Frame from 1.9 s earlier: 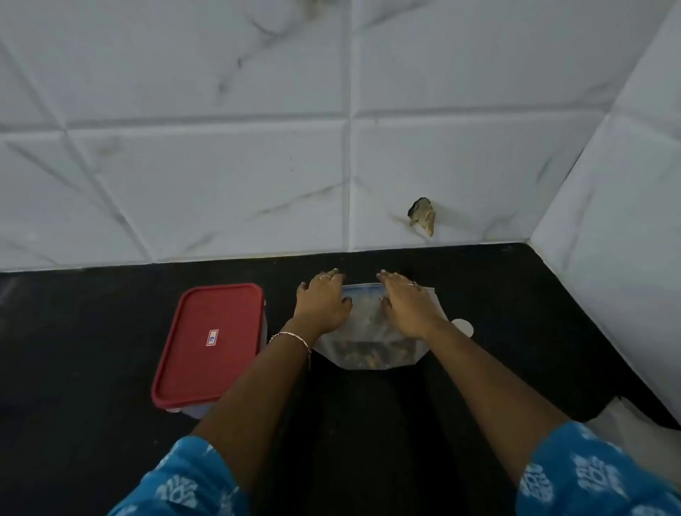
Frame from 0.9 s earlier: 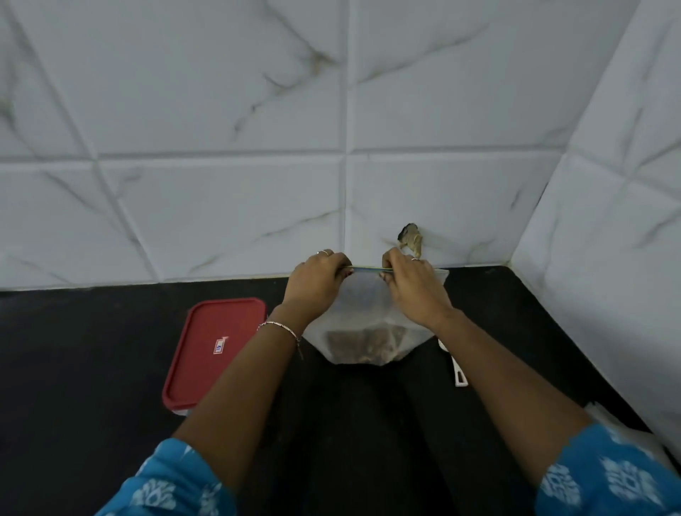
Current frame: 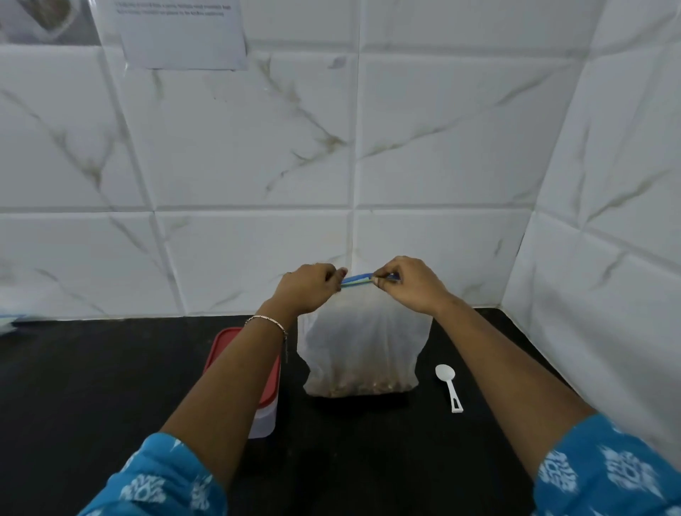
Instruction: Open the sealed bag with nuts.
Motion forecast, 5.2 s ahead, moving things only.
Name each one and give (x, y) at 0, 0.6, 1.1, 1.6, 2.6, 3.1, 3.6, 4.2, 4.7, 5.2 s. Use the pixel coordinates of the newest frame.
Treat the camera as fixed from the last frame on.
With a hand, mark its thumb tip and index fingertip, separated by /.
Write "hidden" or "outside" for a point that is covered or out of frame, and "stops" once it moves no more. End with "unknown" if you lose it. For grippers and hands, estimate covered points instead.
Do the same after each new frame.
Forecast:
large zip bag of nuts: (362, 340) (367, 342) (363, 355) (363, 357) (362, 347) (362, 346) (364, 355) (368, 353) (364, 355) (364, 363)
left hand: (343, 269)/(334, 291) (325, 300)/(333, 263) (311, 311)/(317, 312) (310, 314)/(322, 315) (324, 287)/(329, 301) (331, 301)/(342, 300) (322, 312)/(319, 327) (316, 335)/(320, 331) (310, 334)/(316, 330) (326, 312)/(326, 313)
right hand: (375, 276)/(371, 279) (414, 298)/(433, 287) (423, 319)/(418, 318) (412, 311)/(400, 320) (397, 298)/(394, 306) (403, 300)/(390, 289) (406, 323)/(412, 332) (417, 330)/(406, 327) (430, 322)/(409, 330) (401, 320)/(400, 316)

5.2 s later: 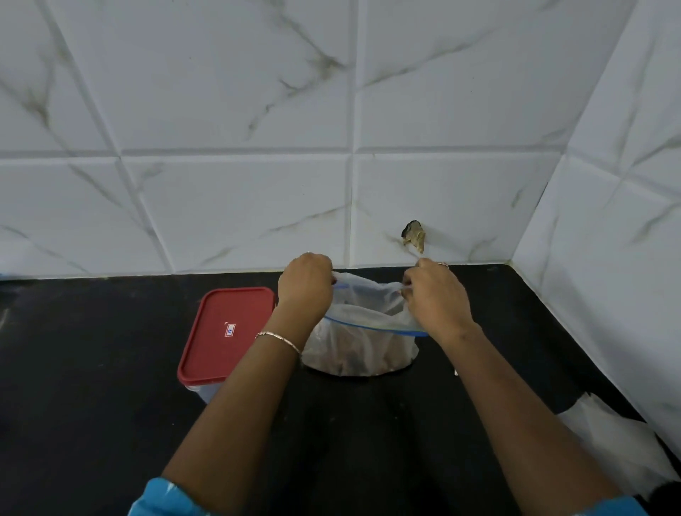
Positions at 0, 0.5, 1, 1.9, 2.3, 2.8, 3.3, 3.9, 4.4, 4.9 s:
left hand: (321, 273)/(322, 274) (327, 276)/(334, 274) (322, 288)/(323, 280) (333, 307)/(317, 319) (318, 323)/(325, 317) (331, 273)/(322, 299) (331, 279)/(332, 303) (361, 312)/(343, 297) (338, 355)/(345, 287) (430, 340)/(432, 323)
right hand: (406, 282)/(405, 277) (403, 280)/(393, 284) (398, 277)/(388, 283) (402, 318)/(422, 309) (425, 339)/(415, 315) (411, 288)/(400, 301) (408, 303)/(405, 304) (404, 317)/(382, 313) (409, 327)/(401, 289) (501, 335)/(496, 324)

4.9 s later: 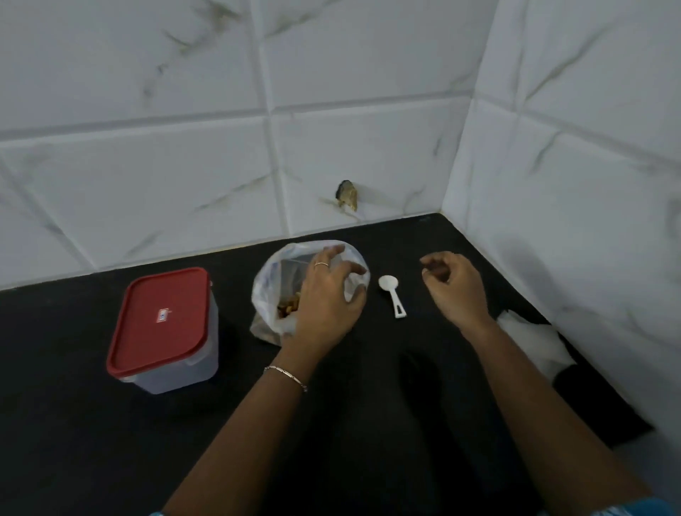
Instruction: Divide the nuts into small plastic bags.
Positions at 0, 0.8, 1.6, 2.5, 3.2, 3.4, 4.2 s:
small clear plastic bag: hidden (521, 342) (406, 326) (320, 345) (308, 327) (307, 330) (304, 334)
left hand: (361, 287)/(361, 271) (460, 350)/(462, 335) (403, 352)/(399, 329) (314, 341)/(313, 340) (288, 326)/(282, 330) (293, 334)/(287, 318) (322, 356)/(303, 315)
right hand: (425, 272)/(420, 263) (538, 357)/(531, 328) (410, 314)/(409, 308) (316, 339)/(320, 332) (330, 316)/(309, 324) (314, 322)/(309, 325) (306, 349)/(319, 328)

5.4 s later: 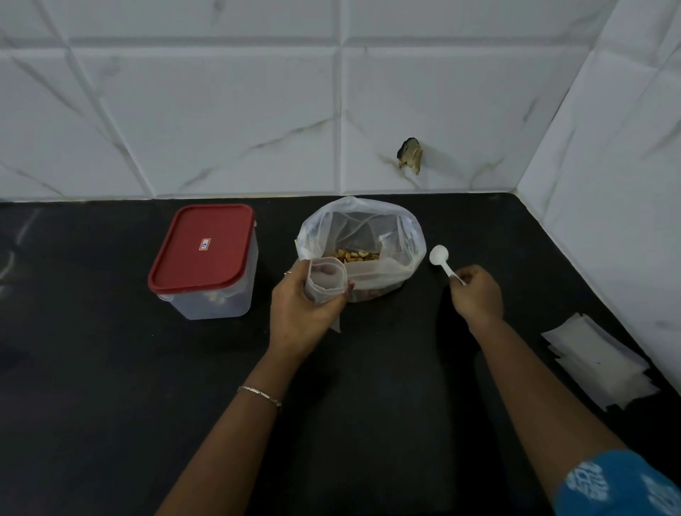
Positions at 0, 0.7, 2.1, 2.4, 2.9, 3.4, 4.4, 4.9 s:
small clear plastic bag: (327, 287) (316, 292) (317, 301) stops
white plastic measuring spoon: (446, 265) (350, 248) (355, 267) (360, 268) (368, 266) (341, 285) (368, 266) (357, 302)
left hand: (351, 285)/(337, 264) (335, 293)/(322, 276) (336, 304)/(328, 279) (334, 306)/(324, 279) (341, 309)/(327, 286) (344, 309)/(326, 286) (333, 304)/(325, 289) (333, 302)/(320, 292)
right hand: (454, 278)/(453, 277) (359, 257)/(350, 239) (372, 270)/(361, 269) (382, 275)/(367, 273) (389, 276)/(374, 275) (354, 284)/(336, 284) (383, 275)/(370, 266) (384, 310)/(365, 308)

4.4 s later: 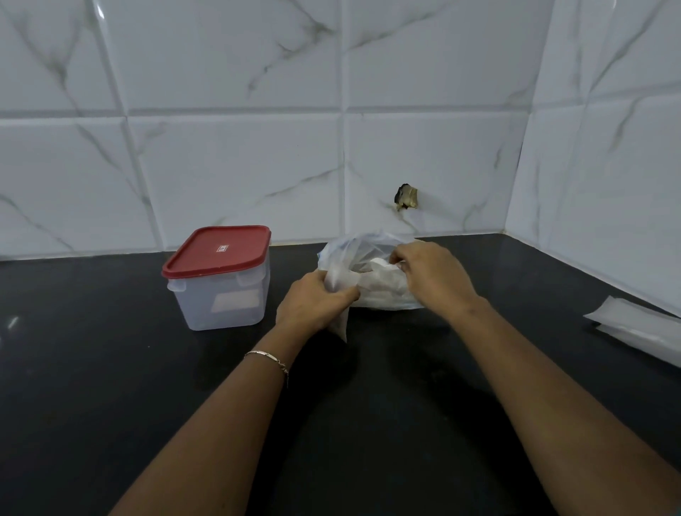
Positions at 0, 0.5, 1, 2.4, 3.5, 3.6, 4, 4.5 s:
small clear plastic bag: (339, 298) (341, 296) (334, 303) (341, 309) (345, 307) (345, 308) (347, 309) (355, 299)
white plastic measuring spoon: (387, 264) (383, 293) (391, 271) (384, 282) (394, 275) (394, 277) (394, 274) (385, 268)
left hand: (359, 287)/(346, 288) (360, 281)/(341, 288) (348, 290)/(338, 296) (362, 304)/(357, 299) (370, 308)/(351, 291) (370, 308)/(350, 290) (373, 309)/(349, 289) (385, 290)/(360, 281)
right hand: (405, 266)/(390, 261) (412, 297)/(392, 296) (405, 276)/(388, 263) (401, 288)/(387, 280) (419, 279)/(402, 275) (418, 284)/(401, 279) (421, 280)/(404, 275) (407, 270)/(391, 268)

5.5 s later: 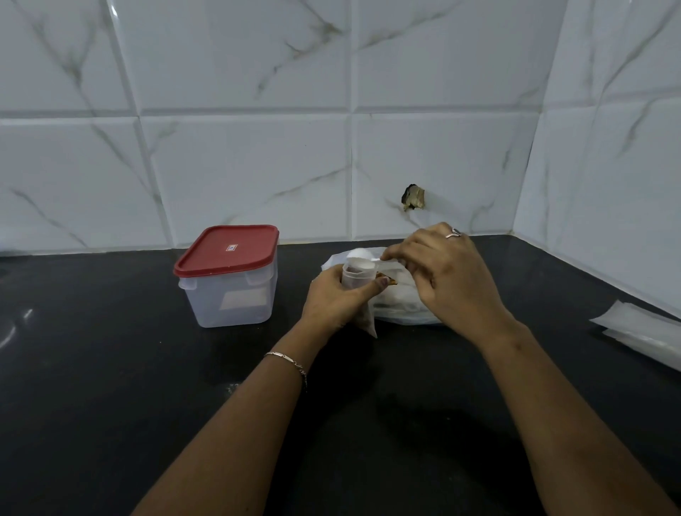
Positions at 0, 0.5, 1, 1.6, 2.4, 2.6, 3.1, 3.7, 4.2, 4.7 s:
small clear plastic bag: (361, 295) (371, 301) (362, 311) (376, 305) (383, 307) (380, 306) (383, 309) (365, 308) (229, 346) (218, 373)
white plastic measuring spoon: (372, 262) (482, 261) (502, 312) stops
left hand: (388, 279)/(369, 270) (403, 290)/(363, 271) (360, 284)/(361, 280) (358, 280)/(352, 281) (368, 281)/(368, 282) (368, 278)/(371, 279) (370, 284)/(369, 281) (343, 284)/(344, 282) (208, 308)/(210, 304) (182, 300)/(173, 288)
right hand: (408, 262)/(387, 253) (506, 272)/(500, 259) (412, 256)/(421, 273) (397, 267)/(398, 275) (395, 268)/(392, 270) (387, 271)/(392, 276) (381, 274)/(388, 274) (386, 278)/(386, 280) (255, 307)/(263, 312) (265, 315)/(280, 315)

